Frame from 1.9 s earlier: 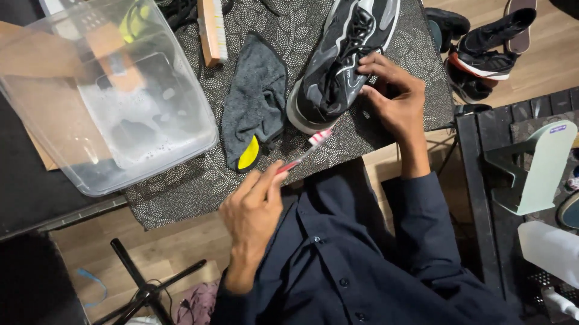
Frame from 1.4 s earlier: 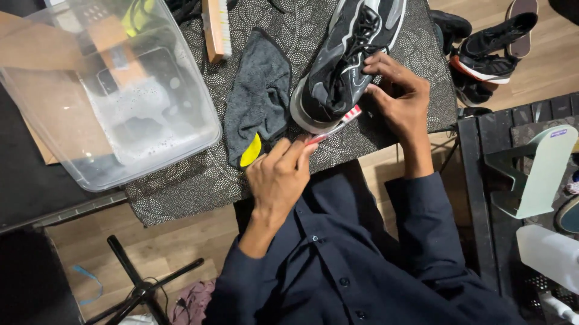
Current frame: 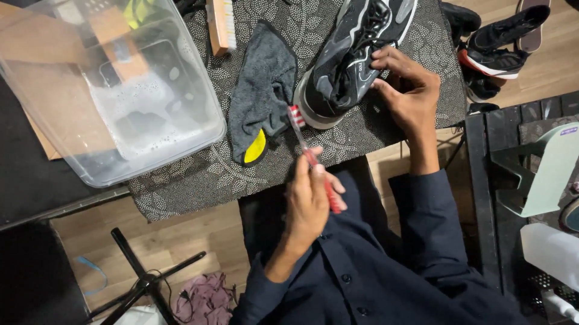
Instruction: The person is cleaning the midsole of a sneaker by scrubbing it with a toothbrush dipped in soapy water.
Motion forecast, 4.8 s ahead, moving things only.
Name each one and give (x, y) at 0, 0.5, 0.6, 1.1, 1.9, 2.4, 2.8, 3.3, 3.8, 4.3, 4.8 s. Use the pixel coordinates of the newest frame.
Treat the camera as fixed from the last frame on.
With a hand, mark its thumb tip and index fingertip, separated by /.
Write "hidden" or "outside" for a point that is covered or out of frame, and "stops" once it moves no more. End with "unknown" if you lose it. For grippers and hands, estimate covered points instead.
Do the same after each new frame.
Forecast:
red and clear toothbrush: (311, 158) (348, 170) (352, 169) (335, 145) (352, 156) (311, 141) (315, 165) (312, 162) (313, 155) (183, 153) (159, 148)
left hand: (319, 166)/(324, 151) (356, 176)/(364, 166) (362, 175)/(368, 169) (341, 145)/(355, 139) (361, 157)/(371, 151) (312, 142)/(331, 136) (318, 169)/(337, 162) (315, 174)/(327, 161) (315, 164)/(330, 153) (188, 178)/(184, 147) (147, 164)/(151, 144)
right hand: (371, 83)/(375, 65) (372, 84)/(374, 65) (371, 83)/(374, 66) (370, 81)/(373, 65) (370, 82)/(374, 65) (370, 83)/(373, 65) (385, 81)/(371, 65) (394, 81)/(374, 67) (395, 81)/(372, 71) (397, 78)/(376, 67) (397, 75)/(375, 68)

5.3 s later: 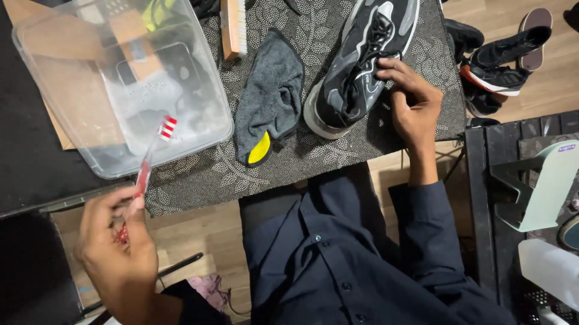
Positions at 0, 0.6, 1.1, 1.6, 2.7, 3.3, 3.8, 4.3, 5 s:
red and clear toothbrush: (143, 179) (256, 147) (395, 142) (411, 139) (348, 140) (373, 142) (387, 136) (355, 138) (386, 144)
left hand: (133, 203)/(138, 193) (284, 169)/(277, 148) (375, 178)/(377, 162) (345, 101)/(340, 95) (345, 93)/(337, 91) (338, 80)/(333, 92) (342, 80)/(327, 92) stops
right hand: (398, 90)/(379, 75) (362, 150)/(351, 149) (383, 151)/(381, 155) (402, 148)/(400, 136) (350, 147)/(337, 131) (376, 143)/(367, 140) (390, 133)/(385, 132) (360, 143)/(356, 135) (390, 145)/(386, 140)

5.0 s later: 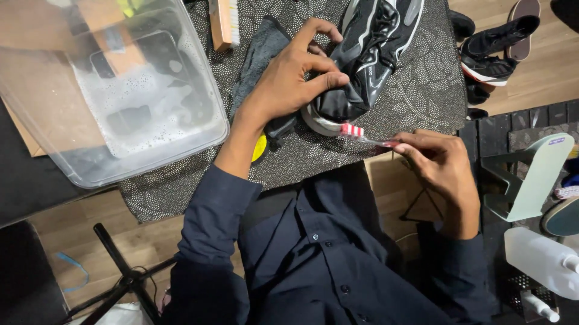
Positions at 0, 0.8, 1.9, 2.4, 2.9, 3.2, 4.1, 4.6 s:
red and clear toothbrush: (391, 144) (394, 133) (383, 124) (384, 128) (395, 124) (396, 131) (375, 131) (472, 84)
left hand: (349, 79)/(334, 89) (350, 79)/(337, 88) (343, 75)/(339, 82) (343, 75)/(335, 85) (344, 75)/(337, 84) (342, 74)/(337, 82) (324, 62)/(343, 45) (345, 105)/(340, 96)
right hand: (395, 146)/(391, 140) (397, 133)/(391, 125) (400, 136)/(390, 119) (399, 135)/(388, 123) (407, 133)/(396, 121) (411, 137)/(403, 125) (404, 152)/(384, 121) (473, 115)/(487, 80)

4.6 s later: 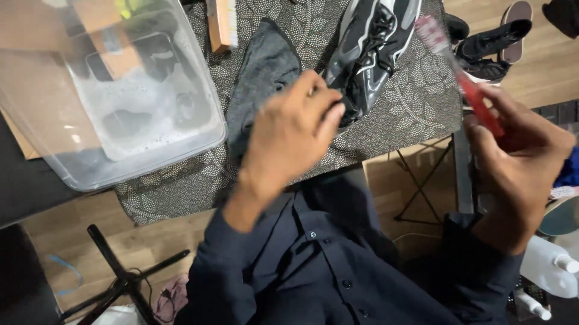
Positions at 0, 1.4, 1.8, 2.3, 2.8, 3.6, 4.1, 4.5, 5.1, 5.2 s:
red and clear toothbrush: (467, 87) (398, 107) (389, 106) (400, 98) (397, 94) (395, 120) (415, 111) (405, 119) (403, 79) (393, 85)
left hand: (342, 107)/(337, 97) (348, 159)/(362, 128) (347, 156)/(356, 137) (346, 155)/(360, 131) (345, 159)/(359, 128) (343, 163)/(359, 132) (345, 157)/(359, 141) (339, 156)/(358, 144) (338, 164)/(360, 133) (339, 166)/(358, 132)
right hand: (468, 117)/(482, 83) (445, 102)/(425, 102) (413, 100)/(396, 105) (433, 101)/(423, 123) (443, 98)/(424, 132) (443, 101)/(425, 141) (459, 97)/(441, 139) (450, 103)/(432, 143) (444, 83)/(423, 95) (435, 89)/(418, 114)

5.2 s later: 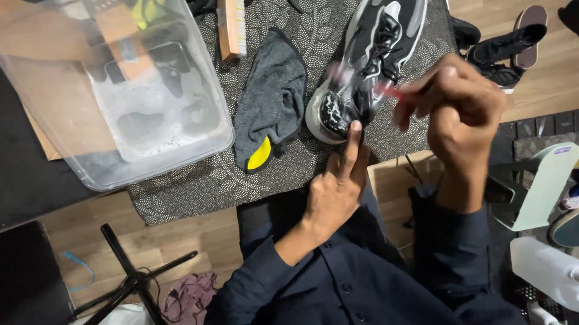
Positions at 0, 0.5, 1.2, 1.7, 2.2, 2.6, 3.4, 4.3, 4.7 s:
red and clear toothbrush: (396, 93) (416, 73) (423, 84) (431, 65) (425, 77) (425, 55) (407, 74) (419, 92) (429, 88)
left hand: (345, 171)/(363, 138) (346, 169)/(362, 145) (351, 162)/(364, 145) (351, 163)/(364, 146) (350, 162)/(365, 145) (353, 161)/(366, 145) stops
right hand: (438, 96)/(421, 122) (453, 90)/(437, 105) (455, 86)/(453, 102) (455, 75)/(458, 89) (460, 75)/(462, 96) (449, 70)/(446, 82) (440, 70)/(436, 92) (456, 96)/(453, 109) (464, 99)/(461, 112)

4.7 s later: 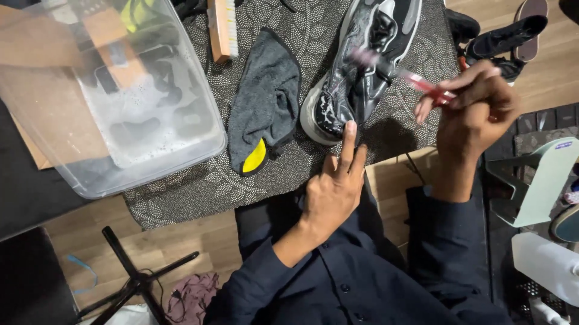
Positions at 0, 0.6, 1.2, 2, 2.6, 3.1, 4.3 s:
red and clear toothbrush: (425, 87) (423, 83) (412, 79) (420, 50) (404, 91) (388, 122) (386, 106)
right hand: (460, 97)/(457, 111) (461, 74)/(458, 100) (440, 80)/(440, 96) (454, 56)/(439, 70) (446, 84)/(438, 105) (430, 98)/(422, 127) (438, 100)/(417, 113)

